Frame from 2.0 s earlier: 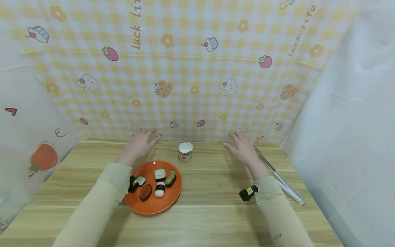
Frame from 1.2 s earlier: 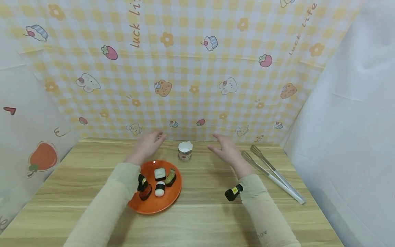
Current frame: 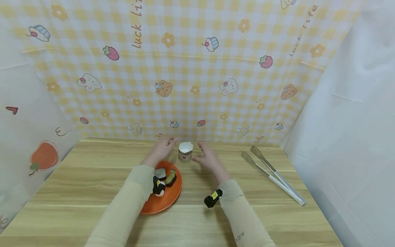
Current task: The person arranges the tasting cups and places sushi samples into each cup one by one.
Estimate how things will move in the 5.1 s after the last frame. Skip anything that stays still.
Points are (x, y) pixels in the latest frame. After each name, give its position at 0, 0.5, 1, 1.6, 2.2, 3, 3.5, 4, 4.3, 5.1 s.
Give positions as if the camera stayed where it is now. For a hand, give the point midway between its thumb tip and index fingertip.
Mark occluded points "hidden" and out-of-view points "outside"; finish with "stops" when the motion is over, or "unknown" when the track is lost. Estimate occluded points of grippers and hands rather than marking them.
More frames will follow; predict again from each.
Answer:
stack of paper tasting cups: (186, 152) (186, 152) (186, 151) (186, 151) (188, 152) (191, 151) (192, 152) (194, 153) (194, 155) (189, 162)
left hand: (173, 138) (178, 141) (183, 148) (183, 152) (184, 151) (188, 151) (189, 153) (191, 156) (191, 157) (187, 164)
right hand: (192, 150) (188, 152) (187, 151) (187, 153) (188, 152) (192, 153) (194, 153) (195, 155) (195, 157) (192, 165)

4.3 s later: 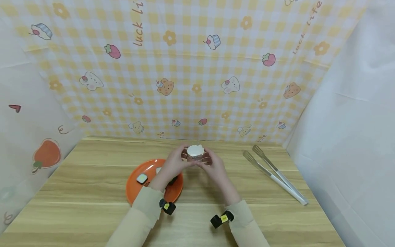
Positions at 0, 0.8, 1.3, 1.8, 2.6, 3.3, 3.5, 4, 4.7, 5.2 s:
stack of paper tasting cups: (195, 154) (191, 161) (190, 164) (192, 171) (192, 174) (192, 176) (192, 177) (191, 178) (190, 174) (189, 173)
green paper tasting cup: hidden hidden hidden hidden (193, 170) (193, 168) (194, 167) (196, 164) (204, 154) (204, 154)
left hand: (193, 155) (188, 163) (187, 166) (188, 170) (188, 172) (189, 173) (189, 173) (188, 173) stops
right hand: (196, 156) (193, 163) (193, 165) (198, 167) (198, 174) (200, 173) (201, 172) (204, 168) (210, 161) (209, 159)

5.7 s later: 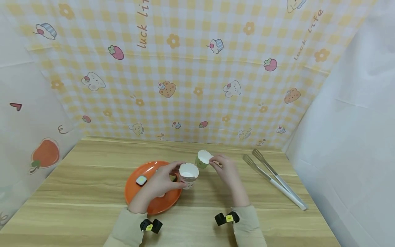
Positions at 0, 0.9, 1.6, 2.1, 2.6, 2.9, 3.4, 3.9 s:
right hand: (207, 163) (203, 166) (201, 169) (202, 167) (206, 165) (205, 164) (204, 164) (200, 168)

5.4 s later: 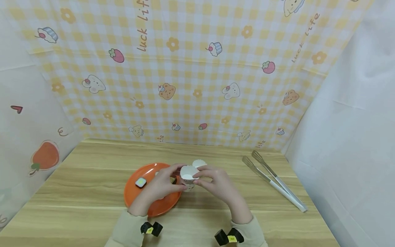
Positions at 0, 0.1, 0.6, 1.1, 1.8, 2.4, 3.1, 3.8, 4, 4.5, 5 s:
brown paper tasting cup: (189, 173) (190, 173) (190, 174) (190, 173) (192, 171) (195, 169) (211, 160) (222, 158) (223, 158) (224, 160) (223, 162)
right hand: (191, 182) (191, 183) (193, 183) (193, 182) (195, 181) (199, 178) (214, 168) (223, 164) (224, 164) (225, 165) (224, 167)

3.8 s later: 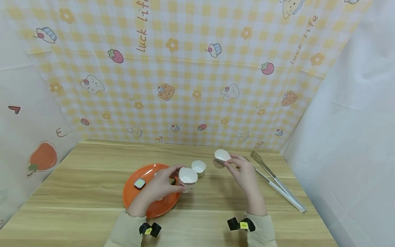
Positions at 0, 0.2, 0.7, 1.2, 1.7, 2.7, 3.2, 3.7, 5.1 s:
brown paper tasting cup: (222, 158) (222, 159) (223, 160) (222, 162) (222, 165) (221, 169) stops
right hand: (223, 164) (223, 165) (224, 165) (223, 168) (222, 170) (221, 174) (221, 174) (220, 174) (221, 165)

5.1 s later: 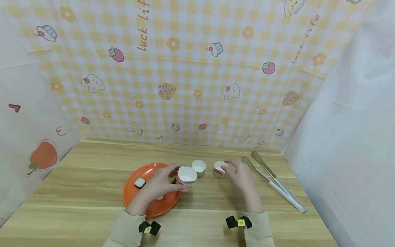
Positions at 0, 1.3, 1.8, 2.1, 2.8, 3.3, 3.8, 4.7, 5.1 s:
right hand: (221, 165) (198, 177) (188, 183) (188, 183) (189, 184) stops

